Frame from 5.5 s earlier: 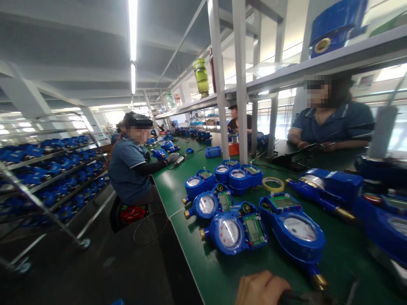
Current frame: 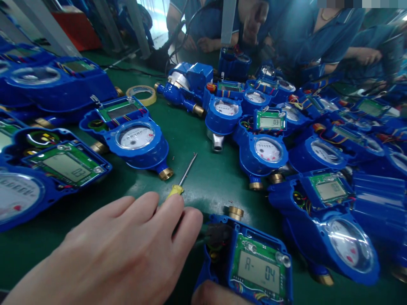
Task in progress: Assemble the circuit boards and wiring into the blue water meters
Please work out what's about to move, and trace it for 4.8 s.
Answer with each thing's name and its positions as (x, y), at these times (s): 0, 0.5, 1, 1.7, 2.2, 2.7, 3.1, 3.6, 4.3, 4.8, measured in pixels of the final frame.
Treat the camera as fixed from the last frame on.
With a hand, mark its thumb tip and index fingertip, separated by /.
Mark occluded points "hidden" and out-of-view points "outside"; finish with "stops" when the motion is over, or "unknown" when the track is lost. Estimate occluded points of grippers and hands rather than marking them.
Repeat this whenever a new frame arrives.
blue water meter: hidden hidden hidden hidden outside outside outside (216, 285) (216, 283) (210, 276)
LCD circuit board in blue holder: hidden hidden hidden hidden (245, 254) (250, 293) (237, 291) (220, 212) (202, 193) (225, 219)
dark-handled pliers: (213, 235) (242, 276) (188, 193) (134, 245) hidden hidden hidden hidden hidden hidden
left hand: (166, 239)/(182, 225) (172, 244)/(197, 235) (169, 196)/(175, 185) (162, 223)/(170, 199) (191, 284)/(199, 219) outside/(247, 217) outside/(253, 229) (226, 227)/(218, 178) (197, 187)/(206, 170) (220, 198)/(221, 185)

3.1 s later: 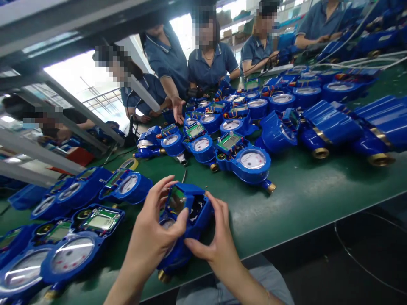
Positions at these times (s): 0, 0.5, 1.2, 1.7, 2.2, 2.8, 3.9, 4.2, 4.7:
blue water meter: (181, 225) (183, 214) (181, 212) (179, 212) stops
LCD circuit board in blue holder: (178, 201) (175, 185) (166, 184) (182, 188) (168, 183) (161, 187) stops
left hand: (189, 205)/(175, 176) (170, 184)/(169, 172) (154, 178)/(164, 173) (164, 176)/(170, 173) (164, 178)/(166, 171) (155, 181)/(159, 174) (152, 182)/(157, 174) stops
right hand: (187, 236)/(209, 193) (192, 227)/(205, 189) (206, 218)/(206, 191) (205, 217)/(205, 191) (206, 217)/(204, 193) (206, 216)/(204, 194) (209, 214)/(204, 195) stops

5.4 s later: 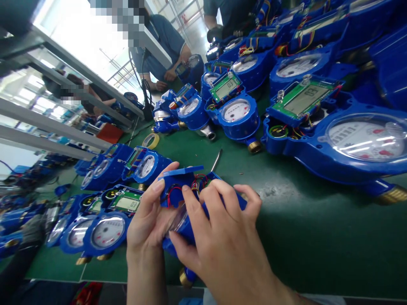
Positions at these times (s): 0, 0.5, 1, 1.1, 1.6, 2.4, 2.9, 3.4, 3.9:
blue water meter: (194, 222) (202, 215) (201, 215) (201, 215) (201, 213) (200, 215) (203, 227) (207, 243) (209, 244)
LCD circuit board in blue holder: (178, 180) (181, 179) (180, 180) (180, 180) (180, 179) (180, 180) (182, 188) (181, 195) (179, 194)
left hand: (166, 178)/(175, 164) (165, 170)/(178, 161) (165, 173)/(179, 163) (166, 172)/(179, 163) (163, 172)/(181, 162) (163, 172)/(180, 163) (158, 184)/(177, 167) (156, 196)/(168, 172) (155, 195)/(165, 173)
right hand: (172, 221)/(183, 189) (188, 226)/(180, 204) (183, 222)/(180, 193) (182, 223)/(180, 194) (184, 221)/(180, 201) (188, 224)/(187, 213) (199, 250)/(190, 226) (208, 270)/(193, 241) (211, 272)/(194, 246)

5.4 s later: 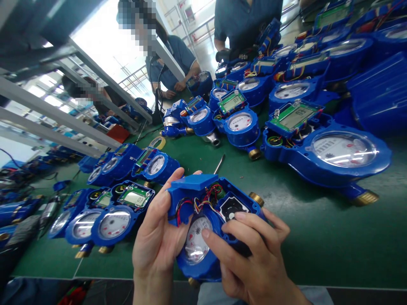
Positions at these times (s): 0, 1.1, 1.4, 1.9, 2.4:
blue water meter: (213, 229) (221, 253) (223, 262) (218, 270) (217, 260)
LCD circuit board in blue holder: (189, 191) (218, 218) (217, 223) (190, 211) (184, 208)
left hand: (166, 186)/(179, 170) (209, 243)/(185, 195) (208, 242)/(185, 198) (168, 206)/(172, 185) (163, 204)/(171, 183)
right hand: (228, 249)/(205, 238) (248, 266)/(229, 269) (250, 271)/(230, 271) (245, 274)/(230, 256) (230, 238)/(215, 227)

